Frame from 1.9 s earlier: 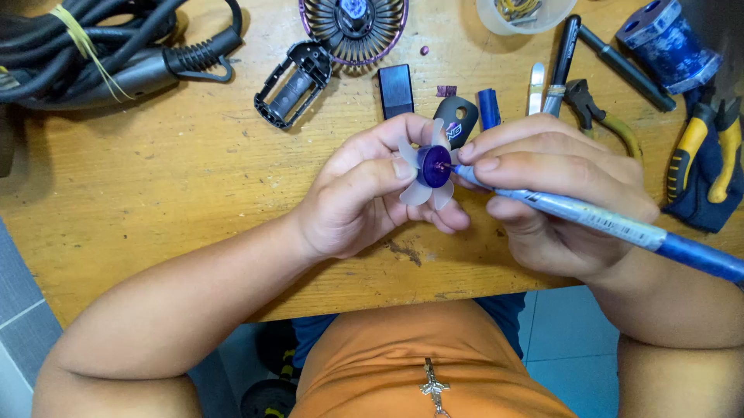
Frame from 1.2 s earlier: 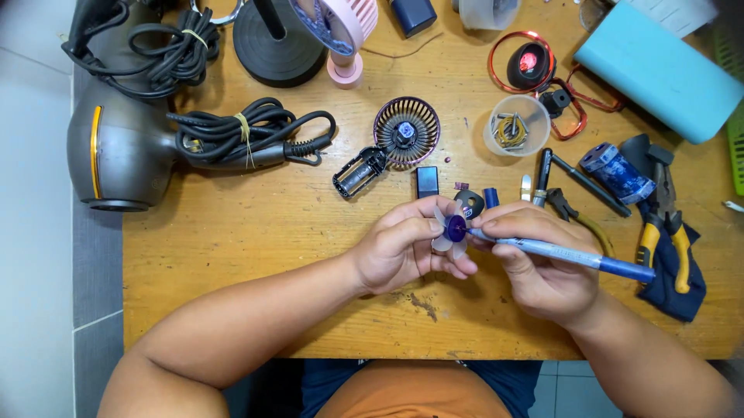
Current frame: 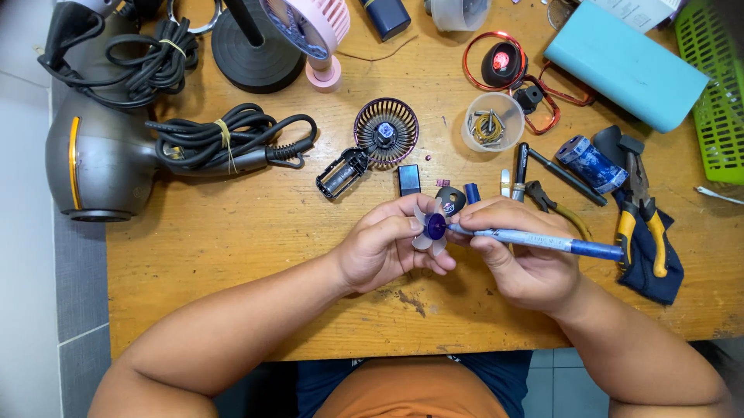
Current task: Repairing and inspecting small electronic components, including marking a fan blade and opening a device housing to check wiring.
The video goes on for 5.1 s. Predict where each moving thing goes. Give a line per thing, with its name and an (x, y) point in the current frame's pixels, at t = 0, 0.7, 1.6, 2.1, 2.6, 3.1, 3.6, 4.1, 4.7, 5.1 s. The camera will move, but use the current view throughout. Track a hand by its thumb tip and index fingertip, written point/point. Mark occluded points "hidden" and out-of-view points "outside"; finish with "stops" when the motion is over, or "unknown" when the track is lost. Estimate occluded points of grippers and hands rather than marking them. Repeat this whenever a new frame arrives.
blue marker pen: (537, 242) (540, 239) (549, 248) (501, 245) (504, 241) (550, 199) (538, 203) (510, 222) (508, 227) (506, 228)
translucent fan blade with purple hub: (434, 226) (433, 227) (439, 229) (444, 232) (444, 231) (456, 253) (428, 274) stops
tiny motor with red end: hidden hidden hidden (455, 228) (459, 225) (496, 208) (485, 215) (454, 235) (450, 224) (448, 228)
left hand: (420, 226)/(446, 217) (418, 225)/(444, 217) (428, 233)/(440, 216) (434, 239)/(436, 218) (436, 236)/(439, 216) (444, 250)/(461, 245) (434, 222)/(438, 203) (450, 243)/(457, 221) (446, 229)/(451, 215) (445, 233)/(457, 213)
right hand: (475, 236)/(462, 222) (476, 236)/(463, 222) (481, 241)/(471, 226) (452, 241)/(471, 219) (459, 230)/(478, 219) (510, 210)/(517, 175) (497, 215)/(501, 183) (464, 231)/(466, 204) (459, 230)/(469, 199) (456, 233)/(467, 201)

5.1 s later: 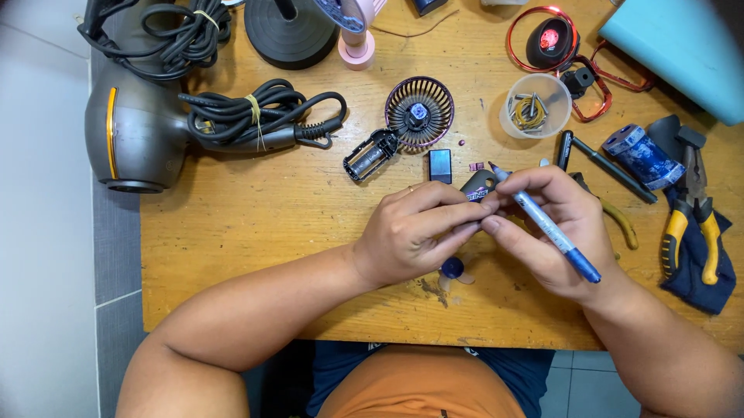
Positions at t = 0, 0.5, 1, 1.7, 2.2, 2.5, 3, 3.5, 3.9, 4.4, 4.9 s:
blue marker pen: (544, 223) (545, 218) (546, 223) (549, 220) (621, 198) (614, 239) (598, 254) (594, 252) (591, 245) (589, 249) (588, 257)
left hand: (477, 224)/(491, 204) (472, 224)/(493, 201) (474, 223)/(483, 211) (477, 228)/(485, 213) (465, 216)/(469, 205) (465, 225)/(470, 214) (466, 229)/(473, 218) stops
right hand: (488, 225)/(502, 192) (488, 220)/(501, 188) (490, 226)/(502, 193) (494, 221)/(503, 193) (553, 200)/(530, 174) (531, 233)/(527, 214) (518, 243)/(513, 220) (516, 240)/(508, 220) (519, 242)/(511, 225) stops

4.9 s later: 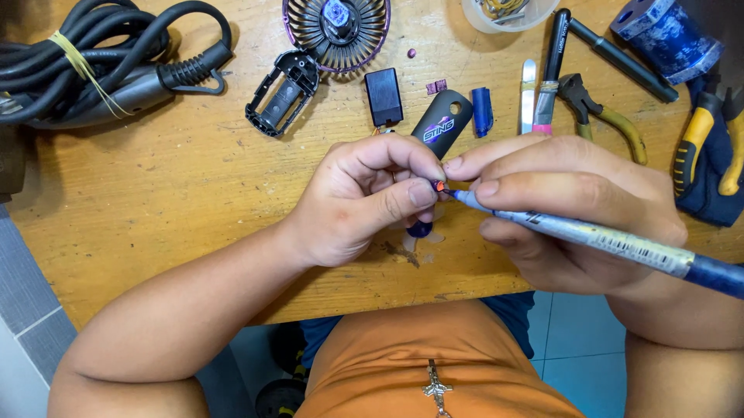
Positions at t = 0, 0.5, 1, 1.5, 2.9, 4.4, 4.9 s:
blue marker pen: (600, 238) (596, 241) (596, 246) (594, 246) (591, 248) (584, 236) (590, 230)
right hand: (494, 228)/(484, 195) (489, 229)/(481, 197) (488, 231)/(482, 199) (487, 228)/(480, 199) (486, 228)/(484, 198) (478, 225)/(471, 194) (508, 229)/(496, 191)

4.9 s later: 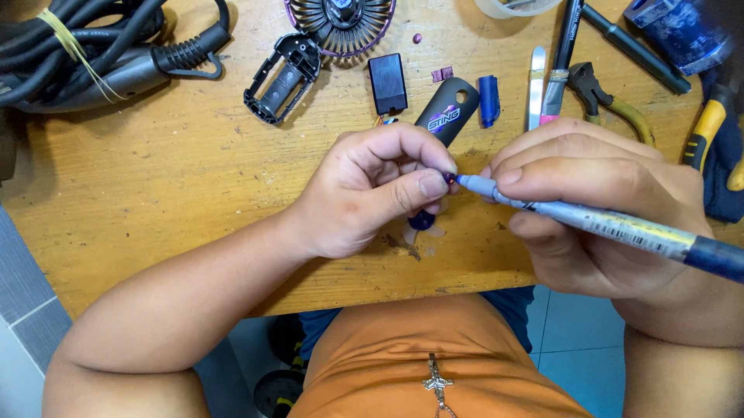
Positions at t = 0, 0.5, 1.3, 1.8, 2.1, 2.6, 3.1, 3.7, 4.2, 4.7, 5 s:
blue marker pen: (607, 225) (620, 231) (572, 268) (576, 266) (591, 256) (606, 240) (605, 231) (606, 223) (607, 221) (607, 220) (608, 185)
right hand: (520, 223)/(507, 183) (517, 227)/(503, 185) (488, 241)/(485, 199) (486, 229)/(489, 197) (497, 230)/(495, 193) (506, 226)/(506, 188) (509, 228)/(498, 186) (511, 223)/(503, 177) (514, 222)/(504, 178) (516, 215)/(509, 178) (538, 192)/(522, 163)

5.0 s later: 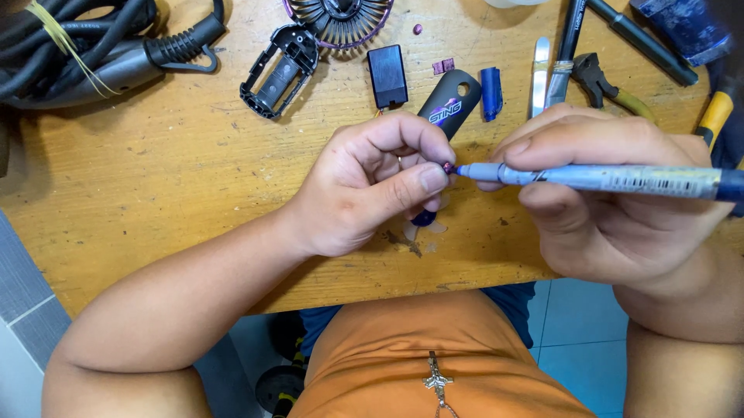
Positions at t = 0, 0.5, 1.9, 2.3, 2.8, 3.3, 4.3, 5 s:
blue marker pen: (611, 179) (595, 259) (578, 258) (579, 260) (589, 262) (600, 255) (646, 220) (609, 248)
tiny motor with red end: (448, 167) (443, 164) (446, 160) (446, 161) (440, 173) (442, 179) (438, 197) (448, 186)
left hand: (439, 179)/(448, 164) (432, 170)/(443, 167) (434, 164)/(443, 163) (435, 165)/(443, 163) (425, 175)/(444, 175) (430, 184)/(443, 172) (423, 193)/(442, 198) (435, 183)/(450, 185)
right hand: (540, 187)/(523, 157) (509, 239)/(503, 194) (495, 231)/(496, 187) (497, 229)/(495, 188) (499, 242)/(494, 196) (513, 253)/(502, 200) (571, 239)/(543, 189) (513, 239)/(499, 201)

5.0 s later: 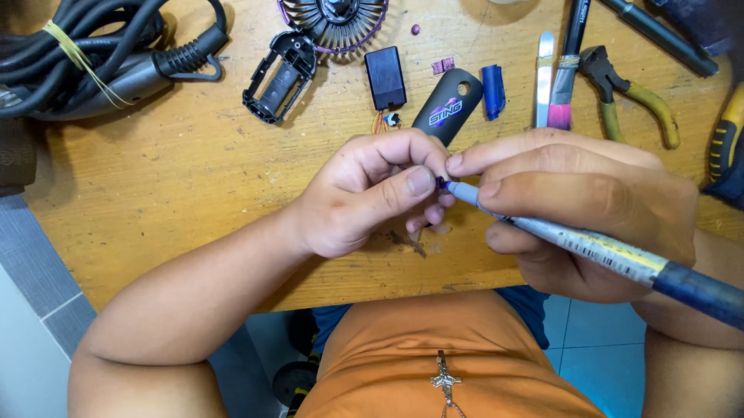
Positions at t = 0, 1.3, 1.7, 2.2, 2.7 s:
blue marker pen: (598, 247) (612, 196) (614, 187) (613, 187) (610, 192)
left hand: (426, 182)/(445, 183) (438, 193)/(447, 178) (440, 198)/(446, 180) (440, 195)/(448, 182) (435, 184)/(443, 175)
right hand: (500, 237)/(487, 199) (515, 213)/(496, 180) (526, 202)/(504, 175) (520, 205)/(500, 175) (515, 206)/(501, 165)

